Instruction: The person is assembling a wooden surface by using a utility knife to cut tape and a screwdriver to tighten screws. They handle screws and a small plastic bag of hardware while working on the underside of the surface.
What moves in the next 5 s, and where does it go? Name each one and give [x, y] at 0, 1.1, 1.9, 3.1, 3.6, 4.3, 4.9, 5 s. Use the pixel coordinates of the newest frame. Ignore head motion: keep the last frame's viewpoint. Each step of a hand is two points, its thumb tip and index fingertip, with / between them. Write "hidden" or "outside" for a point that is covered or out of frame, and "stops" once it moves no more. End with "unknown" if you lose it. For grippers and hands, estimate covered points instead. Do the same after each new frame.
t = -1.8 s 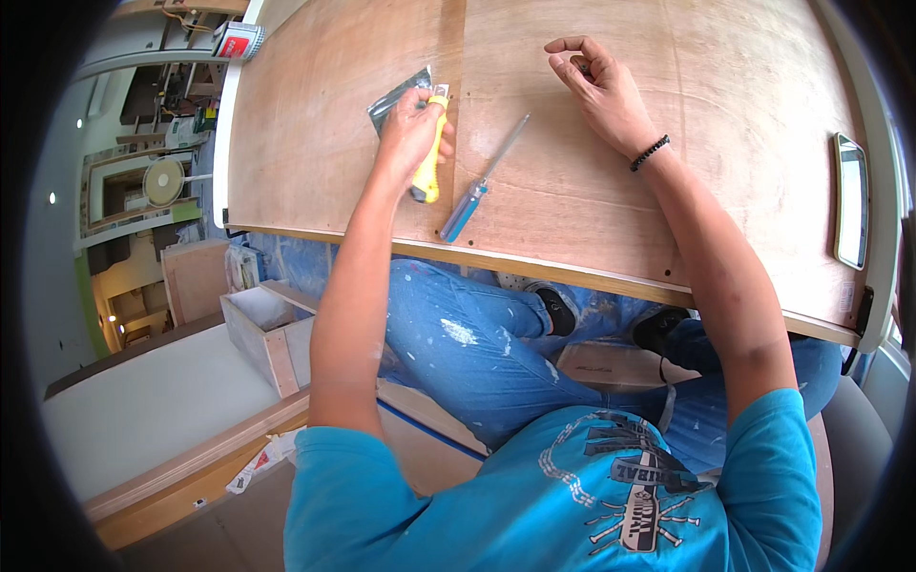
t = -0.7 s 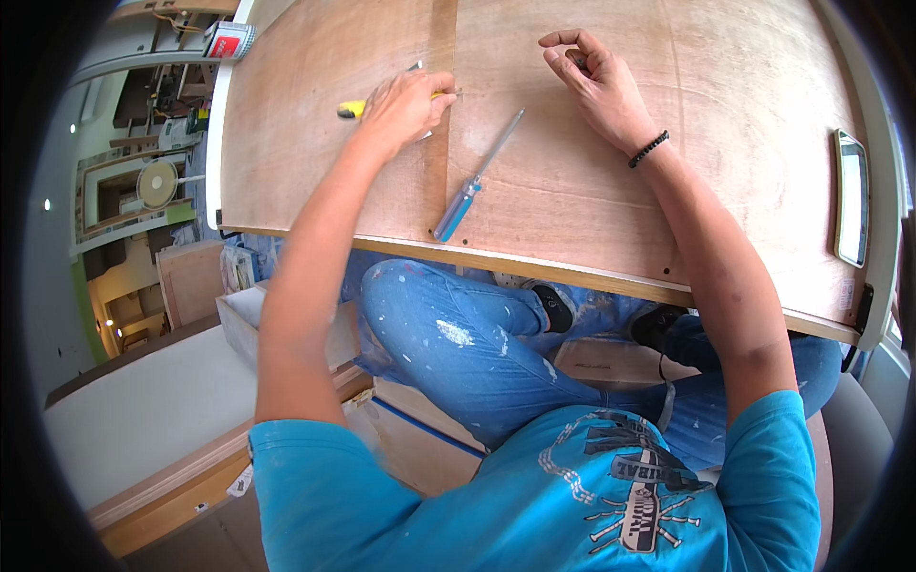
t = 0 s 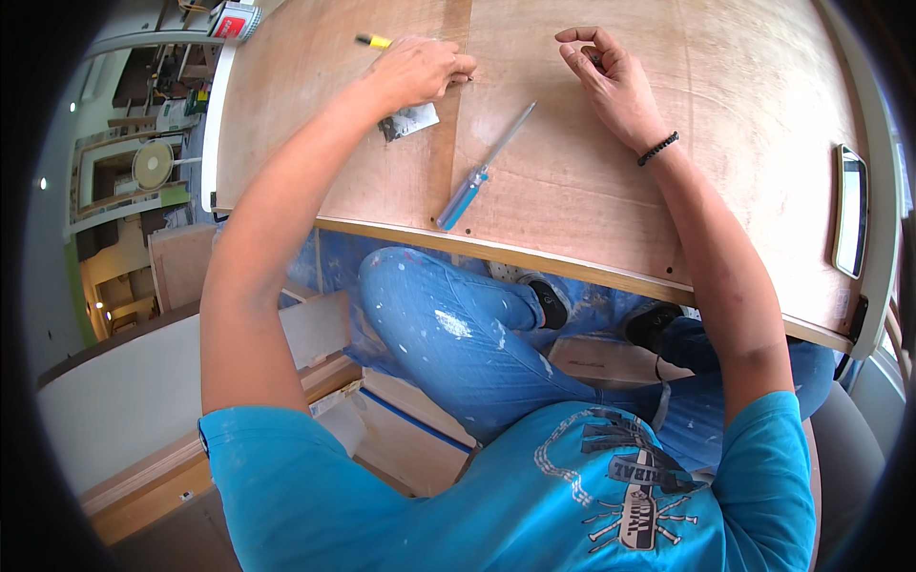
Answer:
yellow utility knife: [384, 43] [386, 43] [397, 35] [377, 89] [341, 148] hidden hidden hidden
left hand: [446, 76]/[452, 78] [445, 79]/[463, 75] [451, 75]/[464, 76] [452, 78]/[457, 71] [411, 62]/[414, 65] [354, 53]/[362, 66] [336, 46]/[347, 57] [346, 46]/[358, 58]
right hand: [562, 48]/[559, 43] [556, 47]/[555, 43] [559, 45]/[557, 40] [557, 43]/[555, 37] [536, 66]/[532, 56] [496, 89]/[493, 80] [479, 70]/[490, 64] [480, 71]/[491, 65]

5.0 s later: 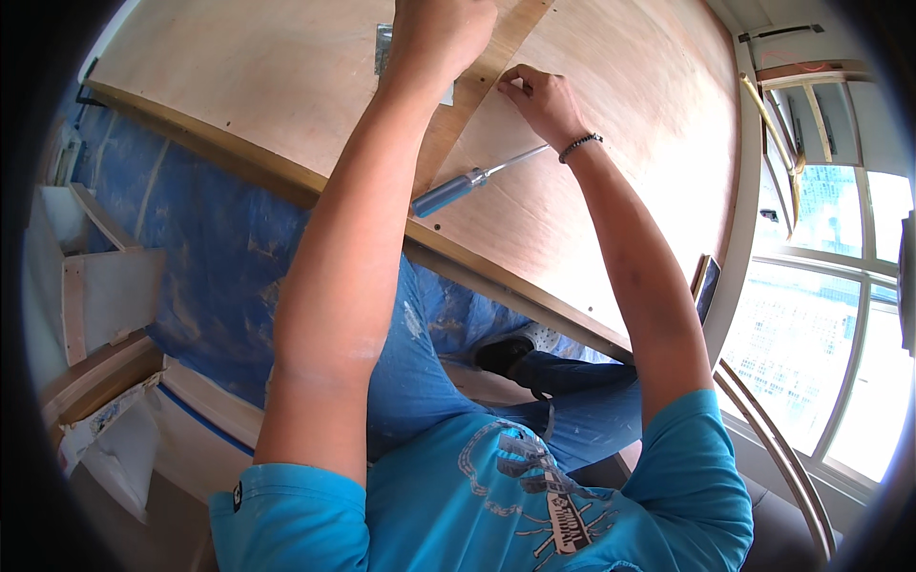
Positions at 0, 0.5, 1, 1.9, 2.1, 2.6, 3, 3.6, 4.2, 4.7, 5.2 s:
yellow utility knife: hidden [474, 58] [465, 82] hidden hidden [411, 73] [455, 73] [432, 79] [471, 69] [428, 113] [471, 114]
left hand: outside/[464, 0] [490, 60]/[470, 58] [479, 89]/[476, 70] [464, 100]/[470, 86] [437, 90]/[466, 83] [455, 58]/[451, 56] [466, 76]/[460, 68] [476, 81]/[455, 77] [466, 59]/[478, 64] [472, 80]/[460, 92] [470, 89]/[475, 86]
right hand: [500, 87]/[504, 87] [576, 112]/[579, 113] [608, 132]/[603, 137] [605, 131]/[599, 136] [604, 130]/[598, 135] [609, 128]/[601, 132] stops

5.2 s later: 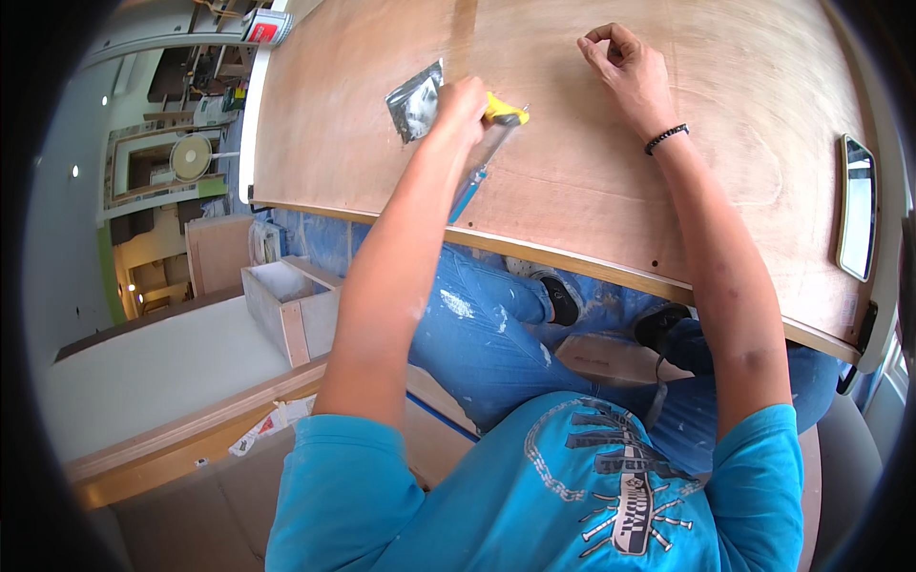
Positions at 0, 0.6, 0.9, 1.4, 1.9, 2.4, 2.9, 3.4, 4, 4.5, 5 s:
yellow utility knife: [498, 109] [462, 133] [471, 133] [414, 109] [373, 106] [352, 119] [345, 126] [350, 132] [384, 142] [371, 160] [371, 160]
blue-handled screwdriver: [478, 174] [478, 174] [478, 174] [478, 174] [478, 174] [478, 174] [478, 174] [478, 174] [478, 174] [479, 172] [329, 129]
left hand: [477, 93]/[484, 85] [460, 92]/[471, 101] [476, 92]/[481, 97] [400, 75]/[414, 76] [370, 59]/[394, 56] [348, 54]/[371, 55] [340, 52]/[369, 56] [341, 52]/[371, 57] [371, 79]/[378, 86] [506, 178]/[483, 152] [359, 130]/[359, 128]
right hand: [580, 44]/[592, 47] [581, 44]/[594, 48] [581, 44]/[592, 47] [575, 46]/[587, 50] [494, 79]/[503, 74] [497, 59]/[512, 45] [494, 56]/[486, 53] [494, 71]/[491, 64] [494, 77]/[490, 69] stops

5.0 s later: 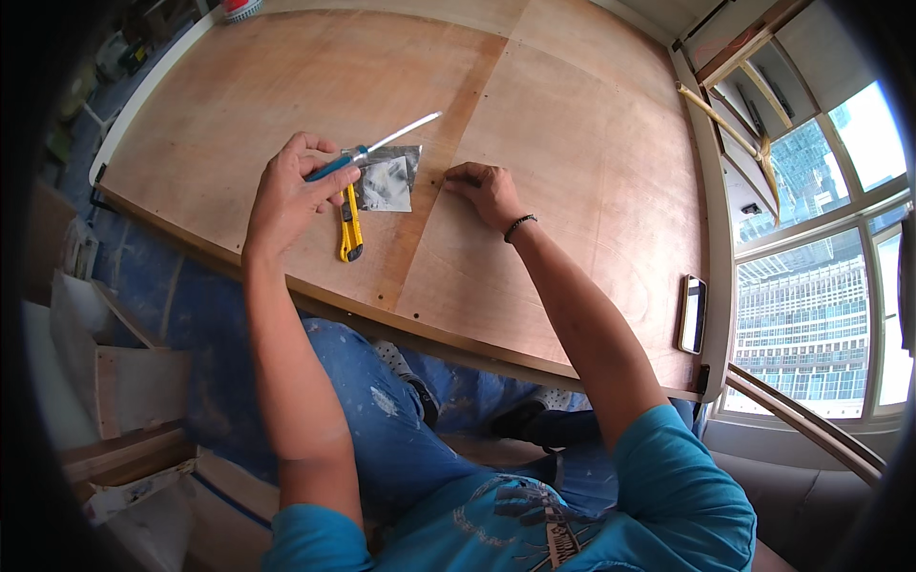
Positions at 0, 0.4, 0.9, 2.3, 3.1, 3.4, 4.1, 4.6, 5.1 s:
blue-handled screwdriver: [359, 153] [395, 140] [426, 142] [462, 128] [459, 122] [459, 148] [468, 131] [450, 133] [460, 130]
left hand: [354, 172]/[343, 169] [390, 112]/[366, 109] [431, 112]/[398, 101] [474, 110]/[484, 84] [483, 119]/[480, 81] [481, 141]/[466, 114] [491, 135]/[467, 117] [482, 134]/[465, 119] [469, 136]/[464, 123]
right hand: [449, 184]/[448, 176] [451, 184]/[459, 160] [447, 184]/[459, 161] [461, 144]/[464, 113] [454, 130]/[470, 74] [479, 129]/[461, 107] [460, 111]/[485, 94] [447, 107]/[484, 102] [448, 116]/[483, 113]

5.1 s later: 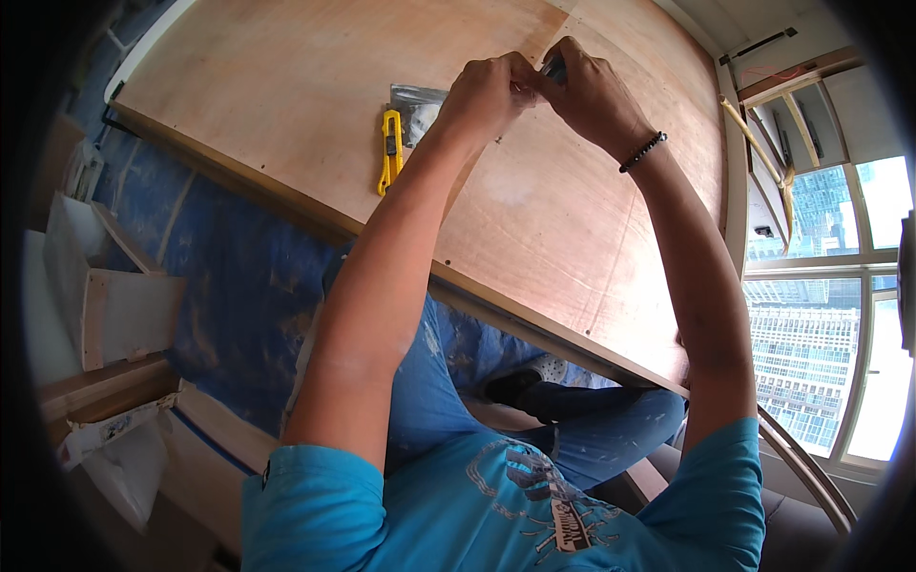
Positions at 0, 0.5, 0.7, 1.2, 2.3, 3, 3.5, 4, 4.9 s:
blue-handled screwdriver: [535, 89] [523, 98] [522, 100] [510, 101] [511, 111] [502, 104] [497, 105] [494, 100] [490, 111]
left hand: [536, 97]/[531, 83] [546, 69]/[508, 62] [557, 87]/[547, 68] [528, 87]/[518, 67] [537, 105]/[540, 89] [511, 90]/[502, 76] [505, 100]/[482, 78] [500, 100]/[466, 91] [475, 115]/[459, 98]
right hand: [524, 72]/[554, 78] [516, 80]/[532, 72] [496, 104]/[509, 90] [495, 108]/[509, 98] [491, 109]/[500, 95] [500, 102]/[502, 87] [493, 109]/[499, 102] [508, 149]/[508, 130] [502, 152]/[505, 140]

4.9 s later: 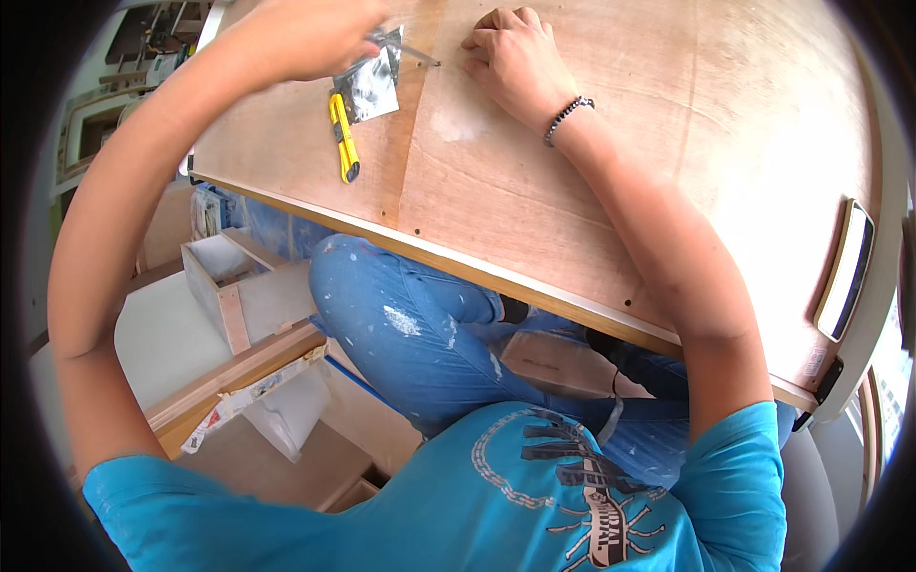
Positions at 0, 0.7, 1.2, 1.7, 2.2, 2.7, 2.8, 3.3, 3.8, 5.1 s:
blue-handled screwdriver: [389, 41] [400, 36] [288, 42] [299, 47] hidden hidden hidden hidden hidden [275, 9]
left hand: [365, 63]/[341, 60] [371, 47]/[366, 32] [316, 27]/[303, 27] [312, 27]/[317, 19] [269, 39]/[279, 32] [259, 39]/[269, 32] [253, 43]/[263, 34] [236, 49]/[255, 44] [263, 30]/[280, 33] [254, 46]/[266, 31]
right hand: [470, 61]/[474, 44] [469, 62]/[464, 38] [461, 80]/[454, 57] [469, 87]/[461, 59] [475, 75]/[466, 42] [464, 74]/[489, 11] [449, 133]/[443, 86] [468, 236]/[438, 227] [455, 234]/[432, 222] [670, 250]/[680, 256]

